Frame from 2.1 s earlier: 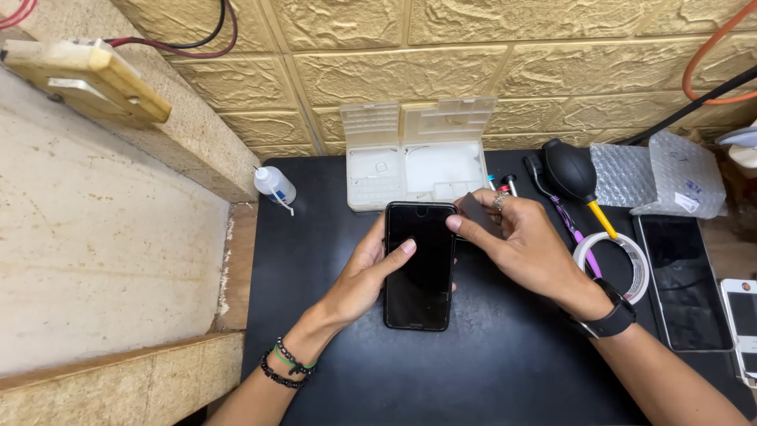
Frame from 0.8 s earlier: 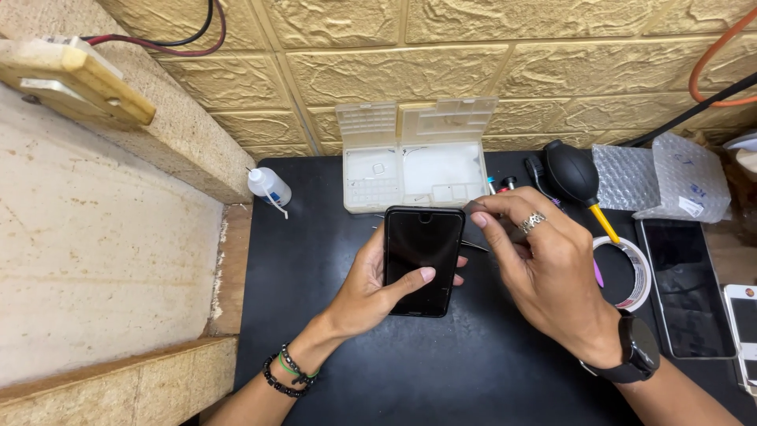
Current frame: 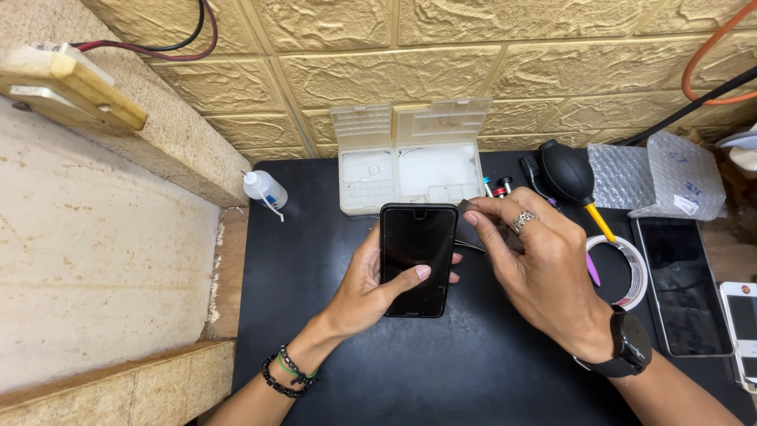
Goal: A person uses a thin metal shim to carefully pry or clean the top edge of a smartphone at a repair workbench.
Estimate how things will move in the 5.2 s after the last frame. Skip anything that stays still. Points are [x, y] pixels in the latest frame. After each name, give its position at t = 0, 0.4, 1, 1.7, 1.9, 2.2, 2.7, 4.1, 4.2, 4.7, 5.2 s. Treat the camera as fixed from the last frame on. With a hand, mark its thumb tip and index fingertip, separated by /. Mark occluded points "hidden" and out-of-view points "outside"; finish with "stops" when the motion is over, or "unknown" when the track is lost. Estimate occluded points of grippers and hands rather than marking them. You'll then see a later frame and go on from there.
right hand: [473, 216]/[472, 201] [474, 218]/[473, 202] [474, 221]/[472, 205] [471, 220]/[469, 204] [472, 220]/[472, 206] [469, 219]/[471, 205] [475, 213]/[476, 208] [469, 218]/[471, 216] [468, 218]/[470, 218] [466, 218]/[466, 215] [460, 222]/[463, 214]

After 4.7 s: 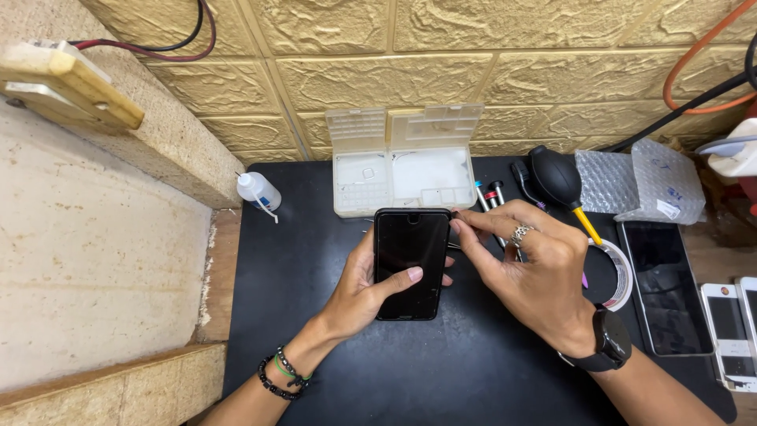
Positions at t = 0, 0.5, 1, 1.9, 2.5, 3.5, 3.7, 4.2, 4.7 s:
left hand: [424, 272]/[425, 226] [432, 265]/[423, 232] [430, 266]/[426, 235] [424, 259]/[419, 230] [430, 259]/[423, 236] stops
right hand: [459, 221]/[460, 218] [454, 224]/[456, 217] [460, 223]/[461, 210] [457, 220]/[460, 212] [458, 222]/[462, 213] [461, 218]/[459, 201] stops

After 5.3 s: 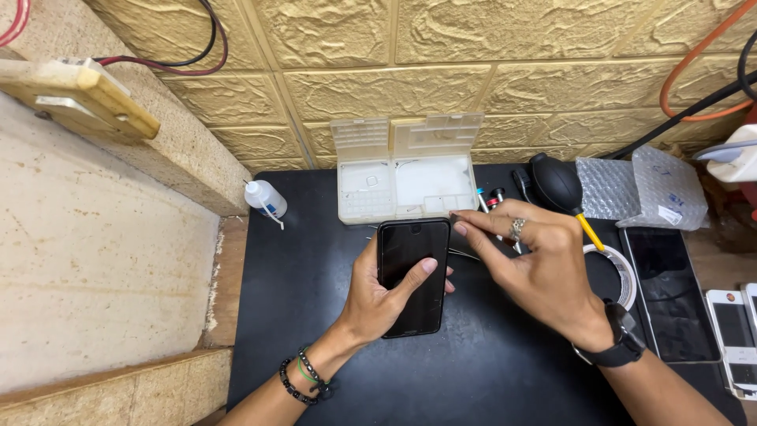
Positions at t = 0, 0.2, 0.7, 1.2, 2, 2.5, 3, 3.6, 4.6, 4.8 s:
black smartphone: [413, 277] [415, 280] [413, 280] [414, 282] [419, 273] [429, 274] [431, 276] [442, 280] [435, 278] [431, 273]
thin metal shim: [467, 226] [466, 230] [467, 230] [459, 233] [465, 215] [473, 214] [492, 220] [496, 232] [492, 242] [489, 242]
left hand: [434, 262]/[426, 239] [436, 265]/[428, 243] [436, 268]/[426, 242] [434, 266]/[427, 249] [428, 250]/[409, 214] [442, 257]/[443, 208] [472, 254]/[452, 219] [492, 264]/[471, 230] [469, 264]/[449, 261] [466, 258]/[447, 257]
right hand: [459, 226]/[457, 211] [460, 231]/[458, 213] [460, 231]/[459, 214] [457, 235]/[453, 218] [460, 213]/[451, 212] [465, 212]/[460, 210] [486, 214]/[480, 213] [495, 226]/[489, 222] [488, 242]/[488, 229] [487, 240]/[489, 229]

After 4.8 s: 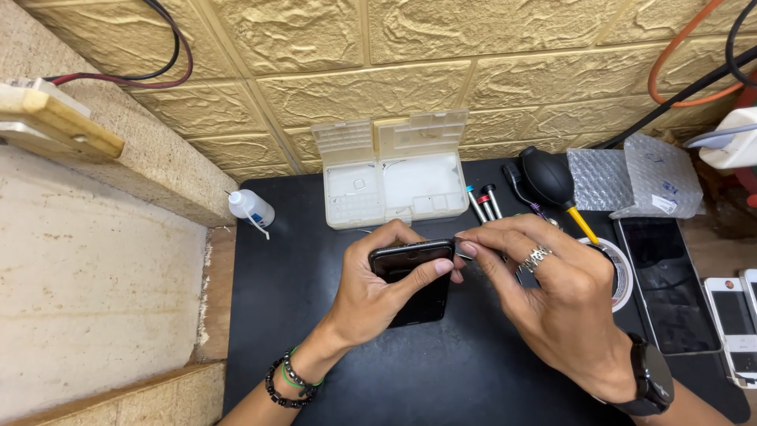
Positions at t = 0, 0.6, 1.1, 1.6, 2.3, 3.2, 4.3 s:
left hand: [449, 265]/[430, 264] [446, 265]/[430, 262] [443, 262]/[430, 260] [444, 261]/[433, 256] [443, 262]/[452, 234] [375, 233]/[447, 231] [389, 239]/[450, 241]
right hand: [469, 246]/[469, 234] [465, 244]/[463, 238] [468, 239]/[466, 236] [466, 240]/[462, 234] [469, 247]/[456, 235] [460, 236]/[453, 227] [464, 241]/[461, 234]

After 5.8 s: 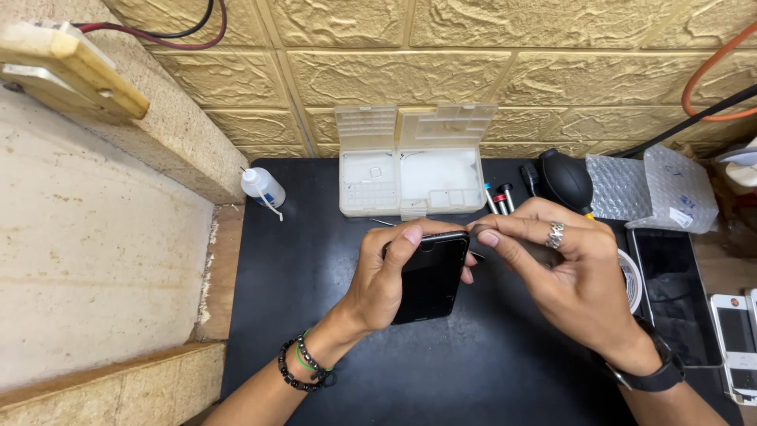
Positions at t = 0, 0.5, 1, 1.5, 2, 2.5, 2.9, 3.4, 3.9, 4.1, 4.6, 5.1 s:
thin metal shim: [507, 245] [478, 238] [511, 245] [495, 245] [494, 248] [493, 247] [492, 249] [496, 245] [521, 249] [503, 246] [503, 245] [516, 248]
left hand: [419, 226]/[467, 239] [416, 227]/[465, 242] [418, 226]/[467, 247] [432, 231]/[477, 243] [433, 236]/[479, 254] stops
right hand: [484, 238]/[476, 224] [480, 239]/[478, 227] [483, 241]/[473, 223] [491, 250]/[493, 237] [496, 249]/[494, 239] [495, 248]/[493, 239] [498, 249]/[488, 240] [490, 248]/[482, 233] [492, 244]/[483, 232] [495, 246]/[488, 236] [495, 251]/[491, 231] [488, 247]/[488, 229]

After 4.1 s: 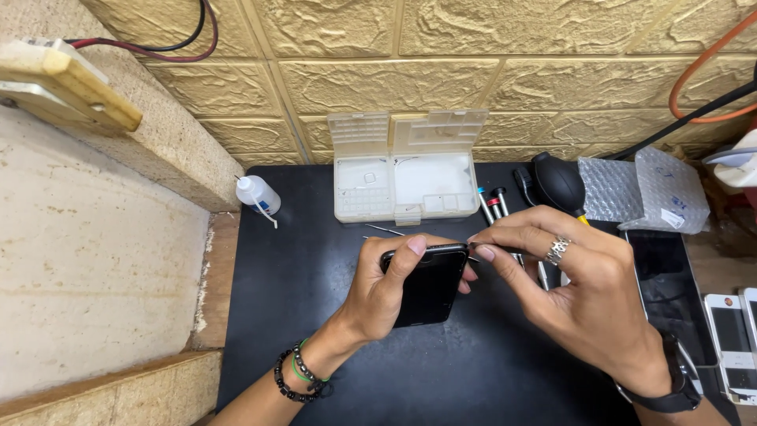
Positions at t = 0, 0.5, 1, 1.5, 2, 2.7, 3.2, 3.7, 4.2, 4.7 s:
thin metal shim: [492, 248] [492, 247] [505, 250] [519, 247] [505, 240] [487, 248] stops
right hand: [483, 249]/[477, 239] [485, 254]/[480, 234] [478, 250]/[477, 232] [486, 255]/[496, 225] [509, 242]/[489, 232] [484, 253]/[475, 236] [489, 253]/[477, 237] [492, 256]/[464, 235] [496, 256]/[469, 231] [488, 257]/[472, 235]

